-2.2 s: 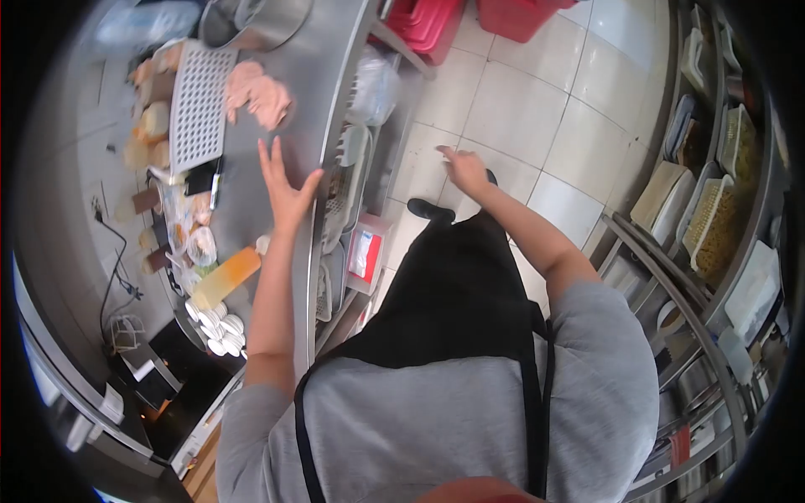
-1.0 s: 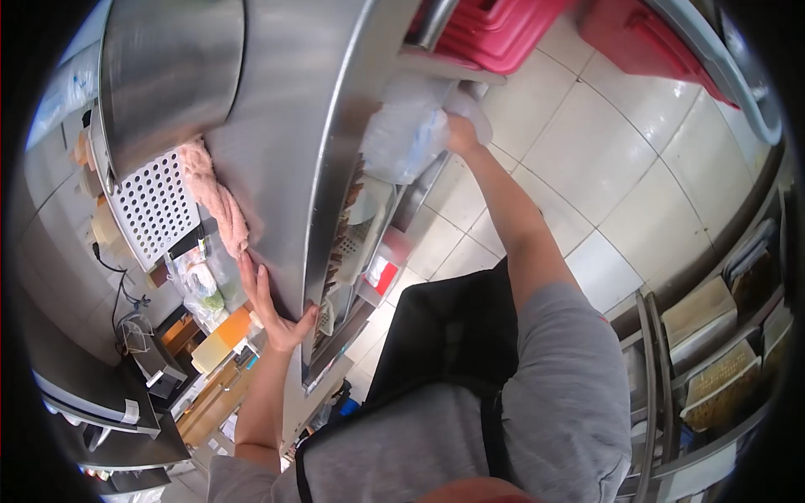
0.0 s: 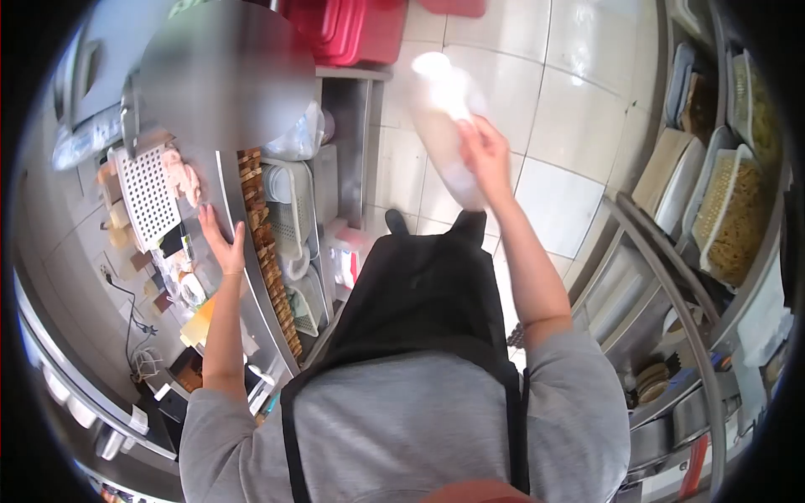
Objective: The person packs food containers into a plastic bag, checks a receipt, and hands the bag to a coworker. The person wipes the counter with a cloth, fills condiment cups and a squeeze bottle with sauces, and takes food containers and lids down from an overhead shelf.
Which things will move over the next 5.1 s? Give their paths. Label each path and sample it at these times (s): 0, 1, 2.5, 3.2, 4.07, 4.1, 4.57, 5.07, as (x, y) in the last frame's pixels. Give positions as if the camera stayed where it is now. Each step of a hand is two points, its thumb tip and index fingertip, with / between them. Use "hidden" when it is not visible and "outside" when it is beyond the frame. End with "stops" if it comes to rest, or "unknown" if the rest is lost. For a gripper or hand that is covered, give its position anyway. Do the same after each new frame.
translucent plastic sauce jug: (448, 132) (160, 364) (161, 347) (165, 362) stops
white jug cap: (430, 64) (105, 370) (150, 383) (203, 382) (209, 380) (209, 380) (210, 379) hidden
left hand: (240, 220)/(209, 204) (110, 376)/(93, 363) (154, 387)/(146, 378) (203, 386)/(200, 377) (210, 384)/(206, 376) stops
right hand: (464, 122)/(458, 119) (122, 361)/(130, 346) (143, 342)/(136, 337) (154, 361)/(153, 349) stops

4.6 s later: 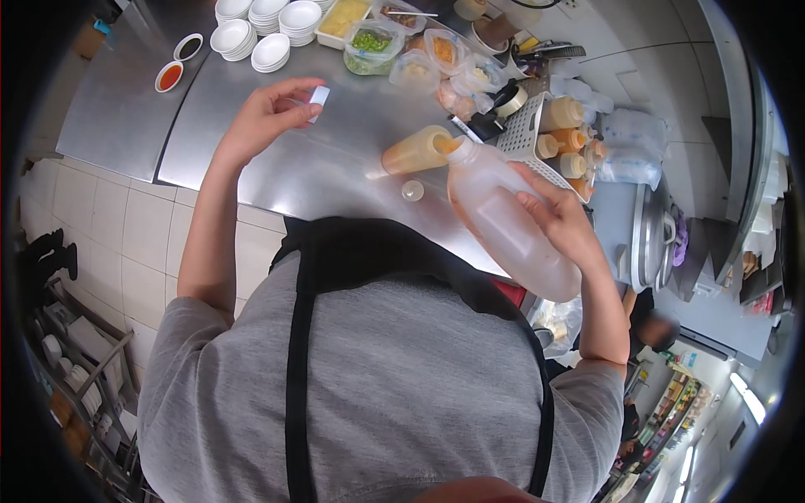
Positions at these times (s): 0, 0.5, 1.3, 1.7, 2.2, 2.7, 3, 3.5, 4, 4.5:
translucent plastic sauce jug: (509, 221) (511, 221) (512, 218) (512, 217) (513, 217) (512, 216) (512, 216) (502, 214) (529, 252) (529, 316)
white jug cap: (318, 98) hidden hidden (323, 100) (323, 100) (325, 101) (326, 101) (460, 119) (550, 187) (543, 266)
right hand: (520, 193)/(515, 163) (522, 194)/(515, 166) (521, 190)/(515, 160) (521, 190)/(516, 159) (520, 190)/(517, 159) (520, 189)/(516, 160) (520, 190)/(516, 160) (523, 215)/(524, 184) (546, 260)/(557, 230) (534, 333)/(552, 314)

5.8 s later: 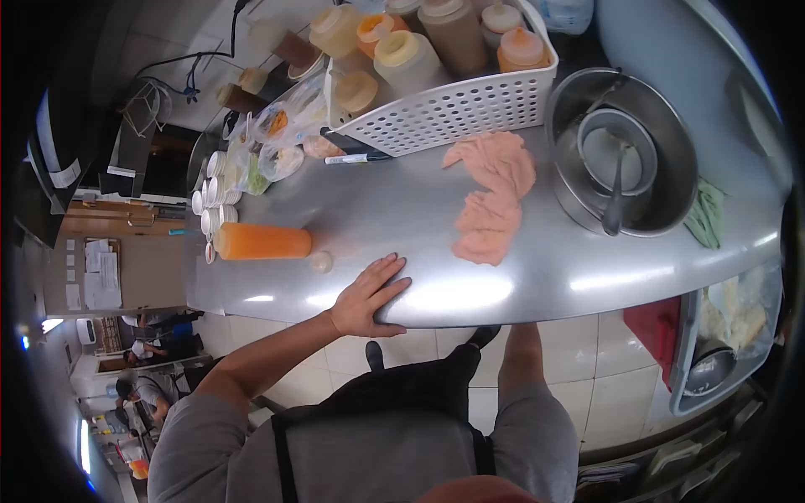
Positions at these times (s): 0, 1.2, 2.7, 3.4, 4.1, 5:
orange sauce squeeze bottle: (263, 241) (263, 241) (269, 256) (289, 249) (243, 17) (449, 48)
squeeze bottle nozzle cap: (321, 262) (318, 265) hidden hidden outside (444, 30)
left hand: (400, 325)/(409, 276) (298, 353)/(290, 342) (254, 249)/(243, 210) (277, 253)/(269, 215) outside outside
right hand: (514, 284)/(523, 285) (303, 279)/(305, 255) (217, 244)/(225, 231) (233, 249)/(236, 229) outside (427, 6)/outside

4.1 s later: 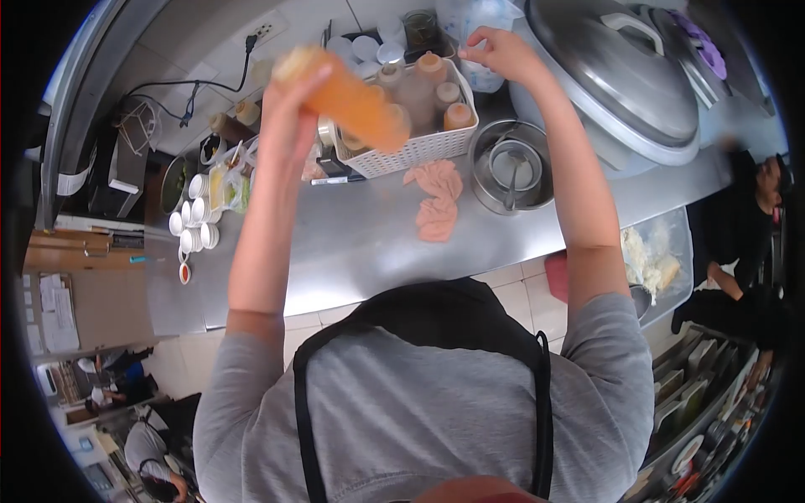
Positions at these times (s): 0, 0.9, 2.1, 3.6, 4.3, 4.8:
orange sauce squeeze bottle: (350, 103) (423, 116) stops
squeeze bottle nozzle cap: (297, 65) (421, 106) stops
pink cloth: (435, 197) (435, 197) (430, 207) (344, 271) (612, 243) (482, 265)
black and white marker: (336, 180) (336, 180) (347, 179) (275, 310) (329, 246) (295, 117)
left hand: (327, 70)/(320, 50) (395, 95)/(384, 78) (327, 156)/(322, 145) (248, 302)/(254, 301) (322, 240)/(327, 230) (280, 112)/(284, 104)
right hand: (457, 53)/(470, 46) (409, 89)/(419, 71) (405, 180)/(410, 168) (319, 282)/(310, 259) (610, 236)/(618, 221) (456, 270)/(467, 254)

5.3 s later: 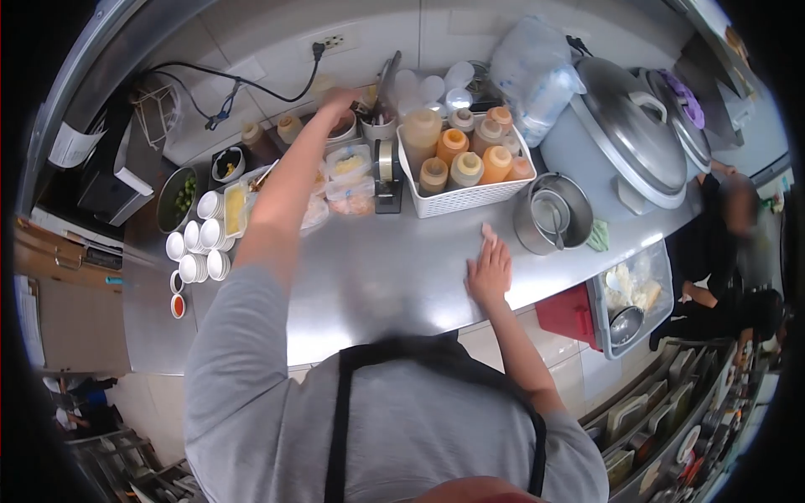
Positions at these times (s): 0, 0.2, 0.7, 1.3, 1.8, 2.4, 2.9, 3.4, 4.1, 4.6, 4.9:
pink cloth: (488, 245) (494, 218) (407, 331) (363, 266) (254, 293) (538, 288) (483, 262) (344, 275) (475, 274) stops
left hand: (360, 87)/(357, 88) (358, 145)/(355, 141) (371, 465)/(392, 447) (236, 450)/(239, 439) (62, 211)/(64, 205) (46, 174)/(46, 185) (54, 242)/(56, 239) unknown
right hand: (472, 258)/(493, 235) (477, 218)/(498, 201) (420, 332)/(394, 327) (343, 302)/(337, 269) (249, 319)/(238, 298) (521, 287)/(537, 272) (450, 262)/(476, 244) (329, 293)/(323, 266) (445, 204)/(464, 164) unknown

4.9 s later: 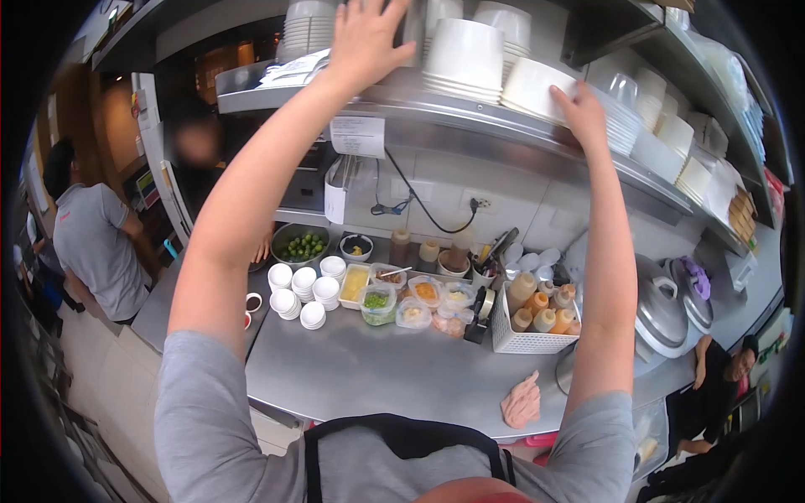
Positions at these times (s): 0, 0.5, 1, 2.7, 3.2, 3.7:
left hand: (411, 43)/outside (466, 54)/(478, 14) (583, 79)/(598, 53) unknown
right hand: (551, 85)/(579, 79) (619, 128)/(625, 94) (615, 132)/(616, 84) unknown

